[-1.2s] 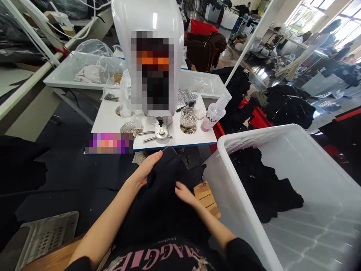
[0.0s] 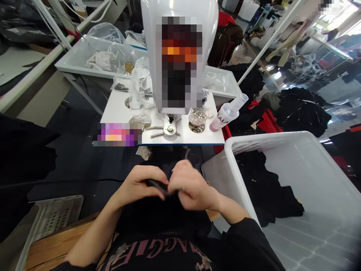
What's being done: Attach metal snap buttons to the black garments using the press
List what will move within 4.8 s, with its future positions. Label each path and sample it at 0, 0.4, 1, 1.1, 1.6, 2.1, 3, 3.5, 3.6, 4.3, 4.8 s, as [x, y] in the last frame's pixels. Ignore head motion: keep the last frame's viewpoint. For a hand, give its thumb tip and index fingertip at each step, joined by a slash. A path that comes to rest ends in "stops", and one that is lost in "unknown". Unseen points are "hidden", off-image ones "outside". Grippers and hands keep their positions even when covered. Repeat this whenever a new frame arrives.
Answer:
black garment: [165, 205] [147, 207] [170, 190] [172, 192] [176, 202] [180, 198] [180, 186] [181, 185] [181, 184] [181, 184] [176, 174]
right hand: [175, 187]/[169, 197] [155, 181]/[155, 195] [197, 162]/[189, 163] [202, 170]/[193, 173] [207, 199]/[209, 203] [204, 184]/[206, 185] [197, 164]/[197, 161] [200, 160]/[196, 158] [199, 159]/[195, 157] [199, 164]/[195, 163] [213, 135]/[212, 134]

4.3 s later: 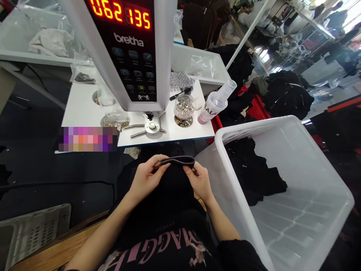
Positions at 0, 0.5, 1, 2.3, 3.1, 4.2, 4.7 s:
black garment: [166, 192] hidden hidden hidden hidden [142, 190] [140, 189]
small white marking chalk: hidden [204, 130] [187, 135] [164, 158] [183, 140] hidden hidden
left hand: [170, 164]/[170, 160] [151, 161]/[149, 155] [149, 160]/[151, 157] [150, 163]/[151, 159] [150, 162]/[152, 158] [152, 166]/[153, 163] [152, 167]/[154, 163]
right hand: [185, 166]/[181, 164] [201, 129]/[201, 128] [189, 136]/[189, 133] [170, 159]/[164, 158] [186, 142]/[185, 139] [164, 133]/[161, 130] [164, 132]/[161, 130]

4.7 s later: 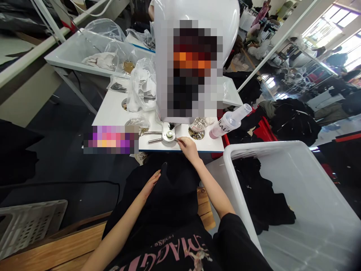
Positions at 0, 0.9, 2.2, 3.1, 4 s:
black garment: [166, 192] [174, 202] stops
metal snap button: hidden hidden [188, 166] [184, 168] [170, 132]
left hand: [162, 174]/[163, 170] [158, 174]/[158, 170] [191, 169]/[188, 160] [186, 163]/[185, 169] [186, 196]/[188, 203]
right hand: [179, 142]/[176, 139] [200, 124]/[196, 123] [192, 167]/[188, 162] [189, 169]/[185, 167] [170, 132]/[171, 135]

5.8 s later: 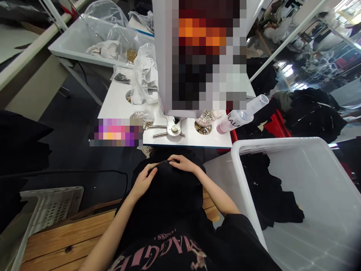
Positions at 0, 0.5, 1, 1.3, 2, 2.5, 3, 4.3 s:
black garment: [166, 188] hidden [173, 176] [175, 163] [171, 152] [172, 156] [174, 161] [174, 181]
left hand: [158, 168]/[159, 167] [132, 165]/[141, 176] [167, 136]/[165, 137] [169, 133]/[168, 134] [169, 124]/[165, 131] [169, 125]/[167, 130] [170, 125]/[170, 124] [175, 130]/[173, 127]
right hand: [169, 163]/[167, 163] [167, 224]/[163, 208] [183, 138]/[181, 140] [182, 132]/[180, 134] [180, 124]/[180, 129] [179, 124]/[178, 128] [179, 124]/[176, 125] [178, 130]/[174, 124]

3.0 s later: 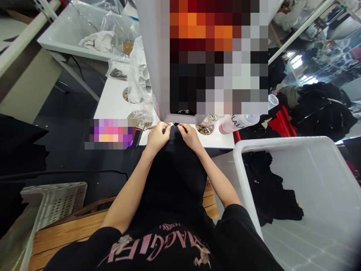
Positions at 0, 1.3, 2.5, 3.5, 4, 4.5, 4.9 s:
black garment: [172, 172] [171, 180] [173, 195] [172, 200] [171, 198] [174, 184] [167, 181]
metal snap button: hidden hidden [180, 167] [176, 188] [173, 200] hidden hidden
left hand: [169, 127]/[170, 125] [175, 132]/[172, 128] [156, 166]/[163, 169] [167, 201]/[174, 205] [164, 203]/[168, 209] [158, 176]/[150, 163] [150, 200]/[147, 193]
right hand: [178, 126]/[176, 126] [178, 132]/[174, 125] [197, 163]/[192, 164] [200, 194]/[198, 202] [202, 193]/[198, 199] [208, 165]/[213, 156] [190, 184]/[196, 174]

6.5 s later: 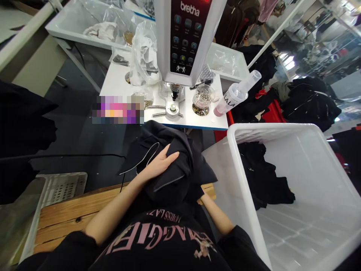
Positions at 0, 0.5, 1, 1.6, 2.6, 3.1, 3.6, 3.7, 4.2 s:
black garment: [172, 166] [169, 164] [165, 156] [179, 174] [193, 157] [194, 155] [202, 165] [192, 164] [186, 161]
left hand: [177, 151]/[177, 146] [160, 164]/[161, 156] [159, 127]/[162, 126] [177, 160]/[174, 164] [188, 155]/[189, 154] [188, 147]/[191, 133] unknown

